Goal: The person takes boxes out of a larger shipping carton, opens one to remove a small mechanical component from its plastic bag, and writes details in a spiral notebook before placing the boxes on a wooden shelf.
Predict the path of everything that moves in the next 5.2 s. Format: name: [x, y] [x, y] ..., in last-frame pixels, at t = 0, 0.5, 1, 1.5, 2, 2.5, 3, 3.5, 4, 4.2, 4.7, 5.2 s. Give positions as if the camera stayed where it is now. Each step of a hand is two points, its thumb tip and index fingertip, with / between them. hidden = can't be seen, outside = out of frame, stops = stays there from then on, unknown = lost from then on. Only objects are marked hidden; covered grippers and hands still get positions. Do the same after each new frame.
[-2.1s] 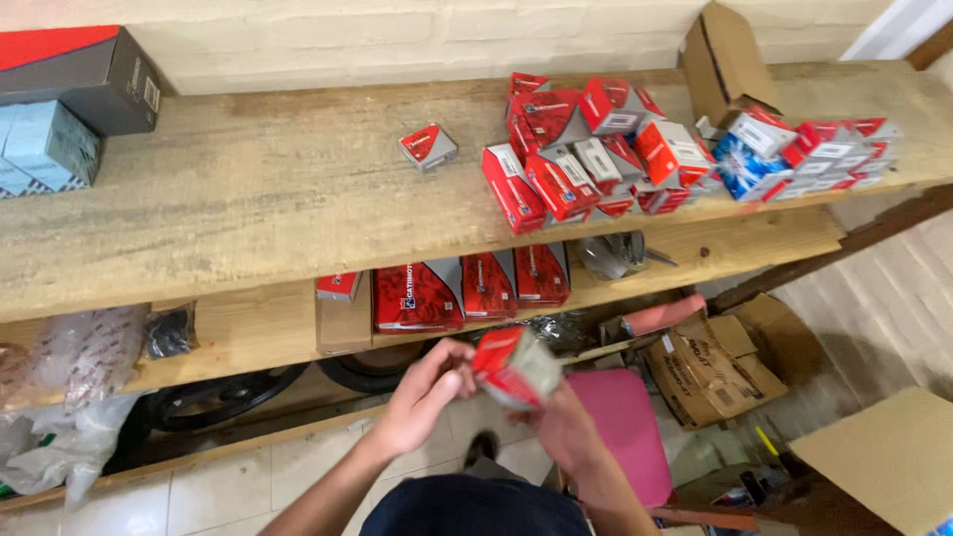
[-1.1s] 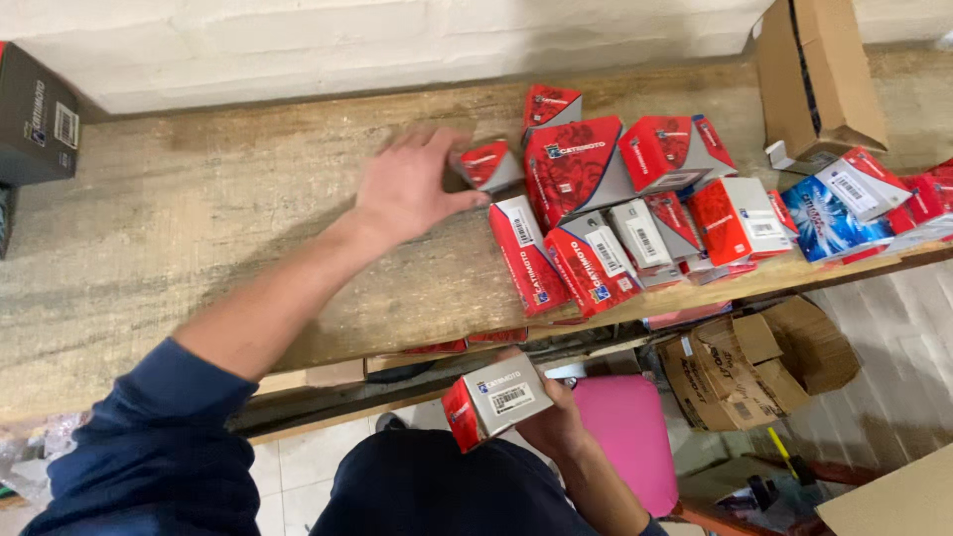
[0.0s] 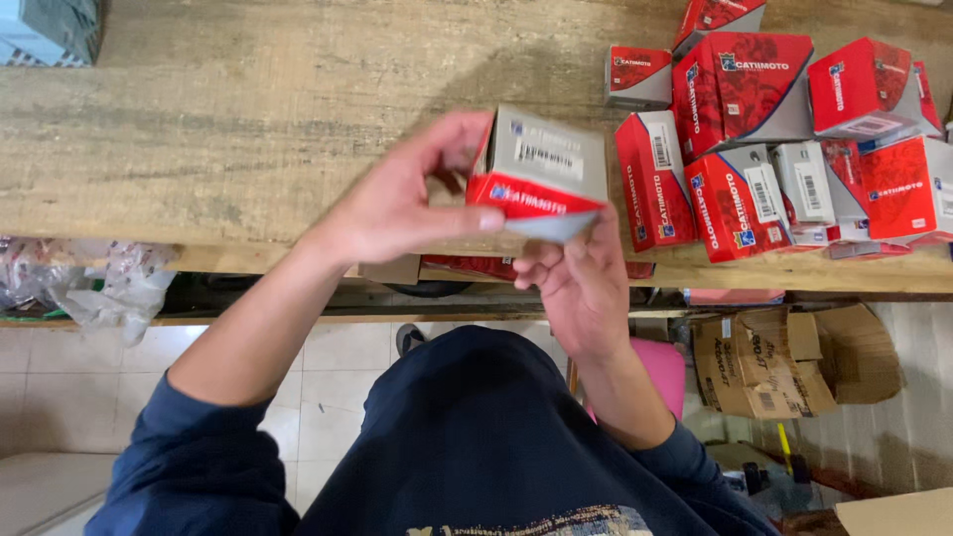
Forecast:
red and gray Catimoto box: [539, 174] [484, 147] [529, 161] [542, 168] [496, 139] [518, 149] [559, 175] [532, 116] hidden hidden hidden hidden
left hand: [497, 227]/[512, 136] [481, 207]/[492, 131] [583, 253]/[601, 177] [633, 242]/[614, 148] [555, 168]/[552, 106] [577, 207]/[603, 143] [613, 225]/[633, 179] [499, 495]/[512, 480] [466, 430]/[461, 432] [506, 523]/[506, 504] outside outside
right hand: [575, 242]/[579, 197] [584, 303]/[568, 284] [578, 327]/[561, 308] [574, 310]/[561, 295] [564, 311]/[552, 299] [554, 304]/[544, 292] [556, 304]/[549, 295] [545, 504]/[551, 505] outside outside outside outside

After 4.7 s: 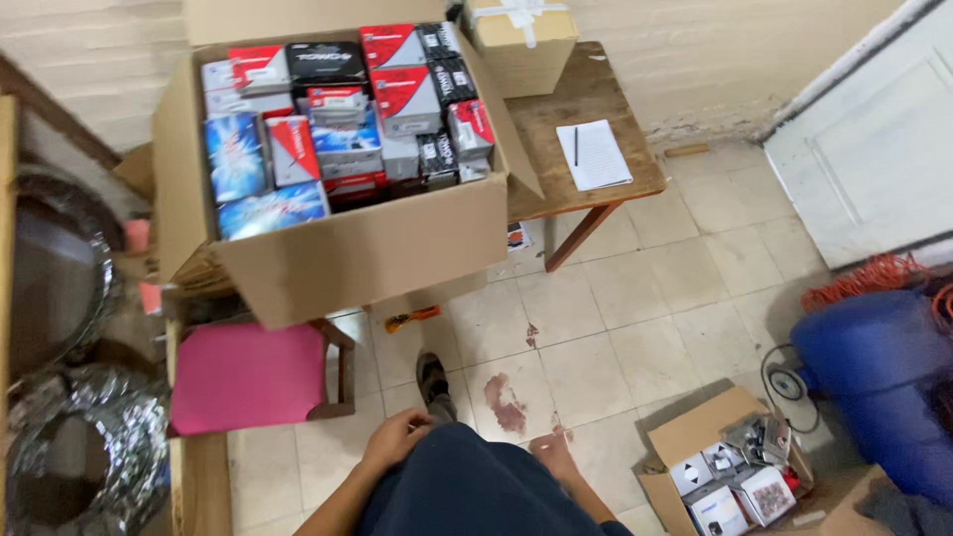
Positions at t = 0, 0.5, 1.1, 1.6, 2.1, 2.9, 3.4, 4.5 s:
spiral notebook: [594, 155] [594, 155] [594, 155] [594, 155] [597, 165] [553, 184] [594, 155] [610, 164]
black pen: [576, 146] [576, 146] [576, 146] [576, 146] [581, 161] [590, 186] [625, 180] [636, 174]
left hand: [428, 424]/[430, 417] [511, 263]/[522, 250] [591, 221]/[593, 220] [591, 193]/[579, 182] [583, 198]/[580, 183] [565, 227]/[556, 225] [595, 182]/[593, 156] [585, 197]/[571, 197]
right hand: [533, 440]/[534, 441] [559, 355]/[556, 356] [602, 244]/[602, 249] [593, 173]/[598, 174] unknown

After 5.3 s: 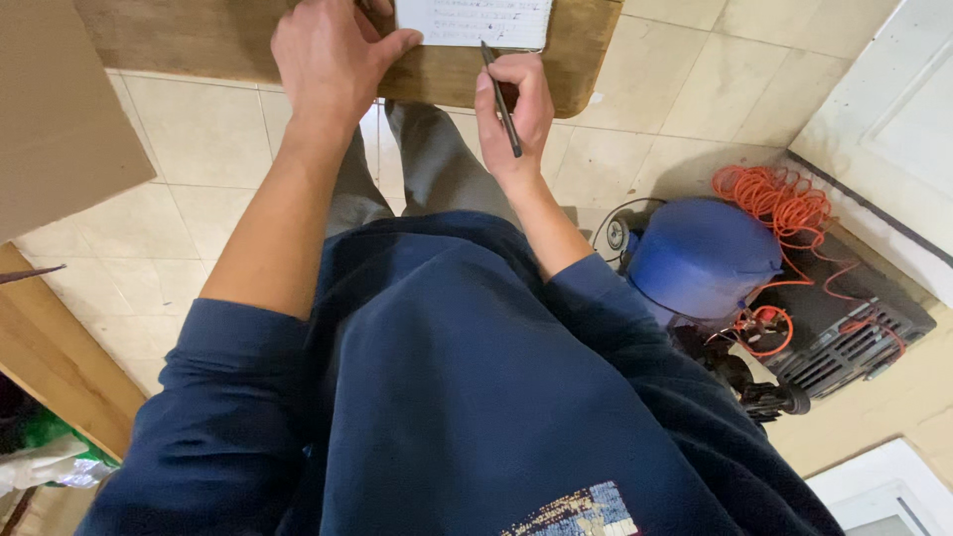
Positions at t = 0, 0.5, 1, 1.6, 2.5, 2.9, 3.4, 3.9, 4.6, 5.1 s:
black pen: [500, 98] [501, 103] [493, 101] [515, 110] outside outside stops
left hand: [416, 37]/[381, 29] [414, 36]/[374, 50] [411, 34]/[372, 51] [409, 33]/[369, 48] [315, 185]/[295, 162] [208, 221]/[204, 211] [47, 251]/[50, 236] outside unknown
right hand: [485, 77]/[491, 77] [486, 84]/[492, 80] [478, 83]/[483, 80] [501, 89]/[508, 84] [338, 18]/outside outside outside outside [295, 24]/outside [213, 224]/[211, 202]

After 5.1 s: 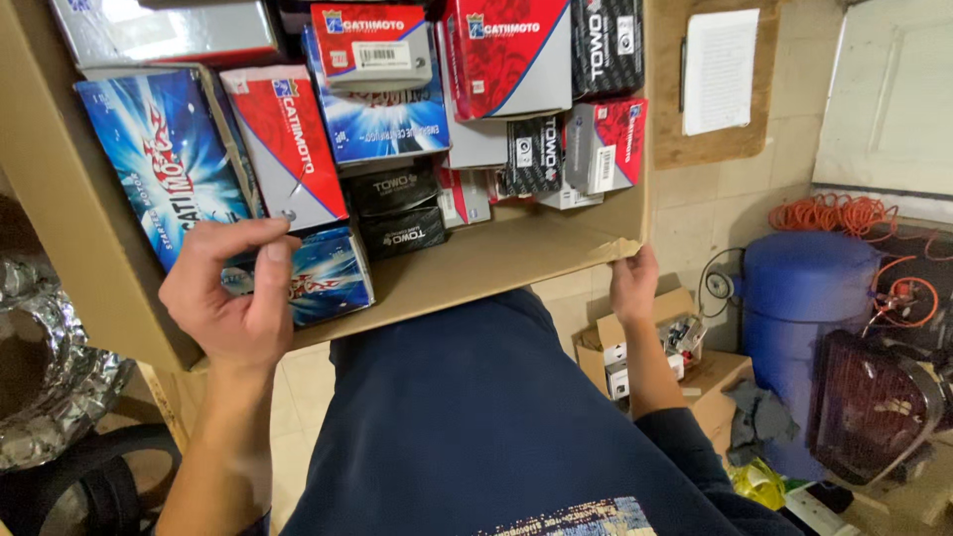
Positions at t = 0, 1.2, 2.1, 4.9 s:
left hand: [271, 235]/[276, 229] [290, 214]/[293, 208] [281, 213]/[288, 205] [238, 380]/[222, 352]
right hand: [618, 255]/[617, 242] [682, 246]/[658, 269] [652, 230]/[681, 274] [654, 164]/[671, 128]

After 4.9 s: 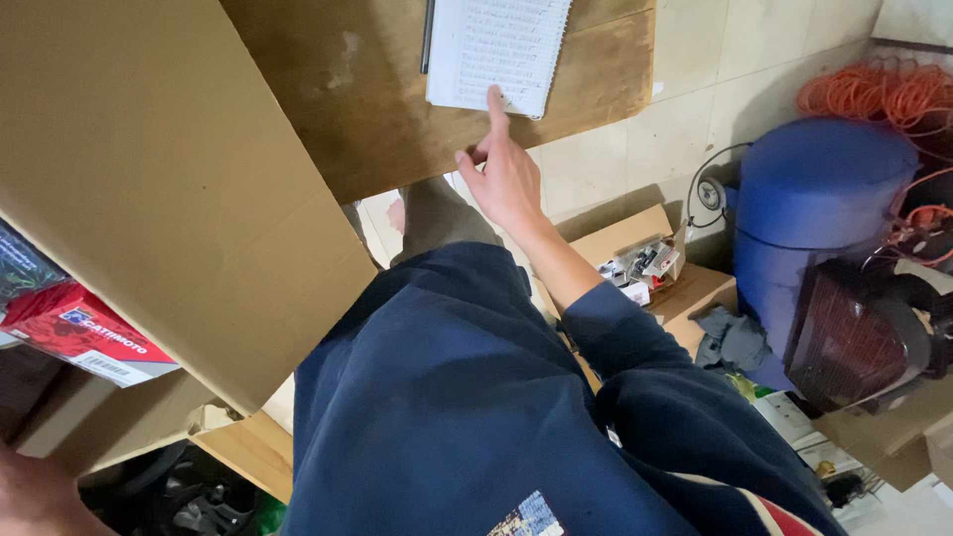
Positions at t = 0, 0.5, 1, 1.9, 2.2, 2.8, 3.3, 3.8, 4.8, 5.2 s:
small red Catimoto box with barcode: outside outside outside outside outside outside outside outside [514, 325] [488, 296]
right hand: [453, 160]/[475, 99] [431, 177]/[428, 139] [476, 154]/[498, 100] [442, 147]/[483, 95] [426, 174]/[467, 125] [431, 144]/[487, 102] [430, 220]/[434, 180] [448, 209]/[464, 182] [524, 328]/[550, 229] [491, 297]/[501, 253]

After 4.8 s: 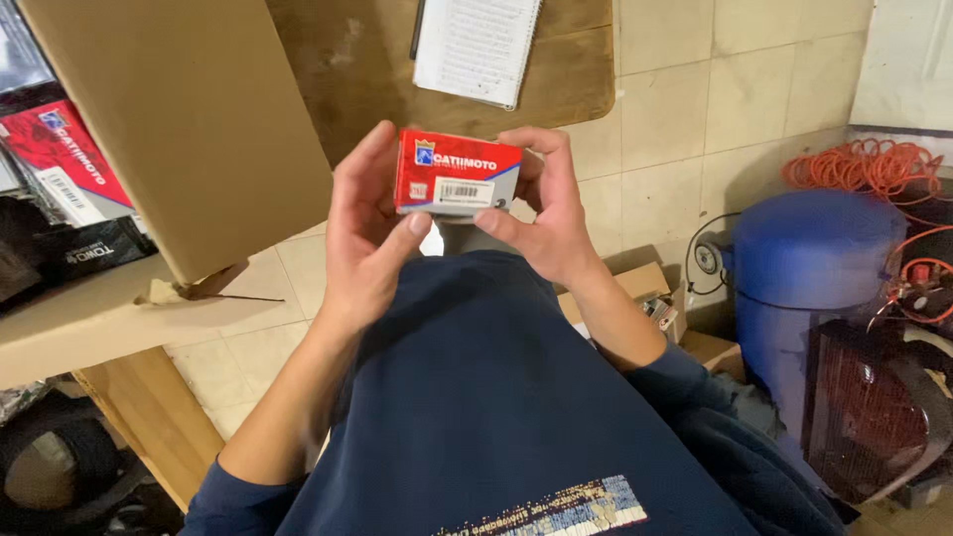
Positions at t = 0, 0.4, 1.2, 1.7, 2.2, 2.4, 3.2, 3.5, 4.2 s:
small red Catimoto box with barcode: [457, 174] [444, 175] [443, 156] [505, 107] [518, 105] [507, 85] [477, 82] [472, 96] [475, 115]
component in clear plastic bag: hidden hidden [444, 162] [505, 113] [520, 110] [510, 89] [478, 83] [474, 97] [478, 117]
left hand: [428, 223]/[382, 130] [421, 210]/[403, 122] [413, 190]/[413, 112] [475, 105]/[469, 83] [474, 95]/[473, 94] [459, 80]/[444, 106] [498, 127]/[445, 51] [483, 137]/[448, 79] [479, 148]/[461, 92]
right hand: [478, 223]/[506, 139] [454, 208]/[461, 149] [482, 120]/[482, 91] [548, 51]/[536, 87] [549, 81]/[551, 62] [558, 60]/[563, 42] [514, 67]/[526, 56] [478, 92]/[480, 60] [478, 111]/[491, 93]

